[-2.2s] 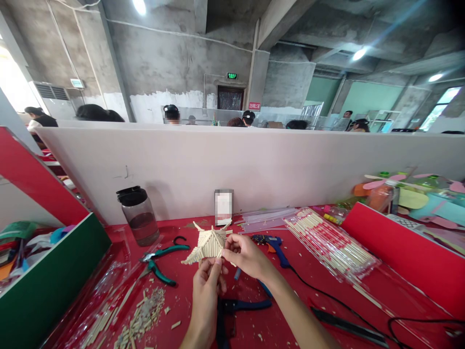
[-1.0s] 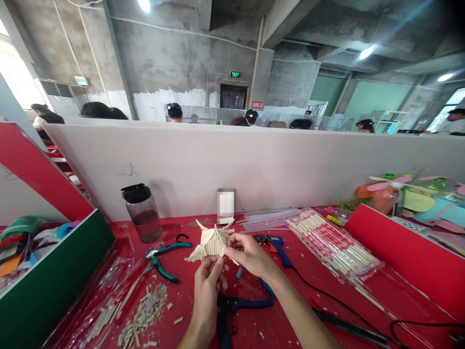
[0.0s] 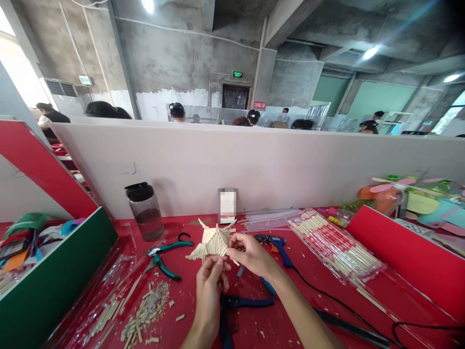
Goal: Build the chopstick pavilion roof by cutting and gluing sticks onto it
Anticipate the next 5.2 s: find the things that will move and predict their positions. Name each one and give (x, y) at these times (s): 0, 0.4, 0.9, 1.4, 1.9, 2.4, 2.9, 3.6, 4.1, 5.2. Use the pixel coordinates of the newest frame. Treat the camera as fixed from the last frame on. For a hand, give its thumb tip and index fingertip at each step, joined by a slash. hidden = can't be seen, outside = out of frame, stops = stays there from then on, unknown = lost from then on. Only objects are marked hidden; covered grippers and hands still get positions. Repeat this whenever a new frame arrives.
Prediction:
light blue craft knife: (268, 286) (268, 286) (268, 286) (268, 286) (268, 286) (268, 286) (268, 286) (268, 286) (268, 286) (252, 268)
left hand: (225, 256)/(224, 263) (224, 256)/(223, 262) (224, 256)/(223, 262) (226, 256)/(224, 261) (226, 255)/(225, 262) (227, 254)/(225, 264) (226, 254)/(225, 265) (225, 262)/(224, 270) (221, 262)/(220, 274) (219, 264)/(219, 276)
right hand: (226, 253)/(231, 251) (227, 253)/(231, 251) (227, 253)/(231, 251) (227, 253)/(230, 251) (227, 252)/(230, 252) (227, 253)/(230, 251) (227, 252)/(231, 252) (247, 244)/(251, 249) (258, 263)/(262, 261) (259, 265)/(251, 268)

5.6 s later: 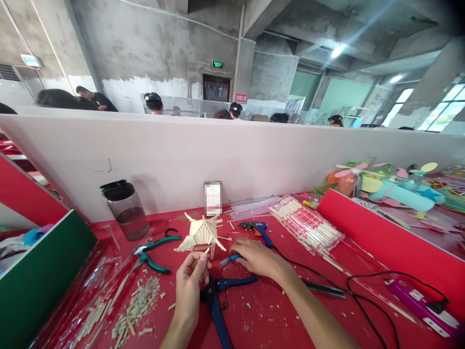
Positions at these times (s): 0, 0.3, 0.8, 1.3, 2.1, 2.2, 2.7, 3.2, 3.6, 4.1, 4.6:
light blue craft knife: (235, 258) (232, 258) (248, 248) (250, 250) (254, 249) (257, 245) (249, 246) (243, 248) stops
small translucent knife cap: (225, 262) (225, 261) (243, 231) (253, 240) (257, 238) (262, 235) (248, 235) (236, 235) stops
right hand: (236, 260)/(230, 255) (226, 261)/(225, 261) (242, 233)/(239, 232) (248, 228)/(250, 241) (256, 226)/(256, 240) (260, 224)/(259, 239) (236, 231)/(237, 241) (262, 234)/(269, 235) (267, 236)/(267, 231) stops

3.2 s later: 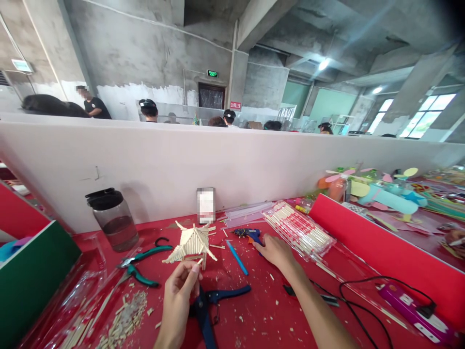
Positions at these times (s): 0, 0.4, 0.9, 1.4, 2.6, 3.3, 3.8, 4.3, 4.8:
blue hot glue gun: (251, 235) (251, 234) (251, 235) (251, 235) (234, 241) (226, 284) (225, 280) (225, 281) (229, 279)
right hand: (256, 242)/(263, 243) (260, 243)/(260, 238) (262, 243)/(261, 236) (259, 243)/(260, 237) (238, 246)/(240, 257) (234, 281)/(238, 290) (229, 281)/(236, 289) (228, 282)/(235, 290) (232, 283)/(234, 286)

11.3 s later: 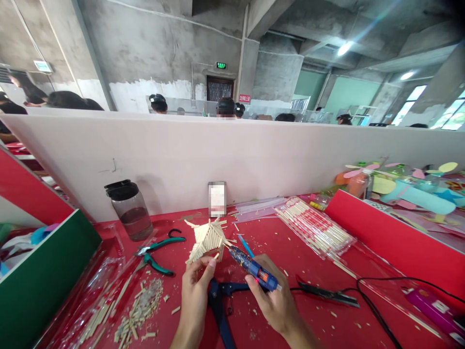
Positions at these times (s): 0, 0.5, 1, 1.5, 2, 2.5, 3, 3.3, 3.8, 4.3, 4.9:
right hand: (250, 272)/(250, 277) (251, 270)/(251, 275) (247, 267)/(249, 275) (247, 269)/(248, 275) (248, 273)/(249, 281) (248, 269)/(249, 276) (247, 272)/(249, 280) (247, 272)/(247, 274) (245, 270)/(249, 279) (245, 277)/(248, 284) (260, 279)/(255, 279)

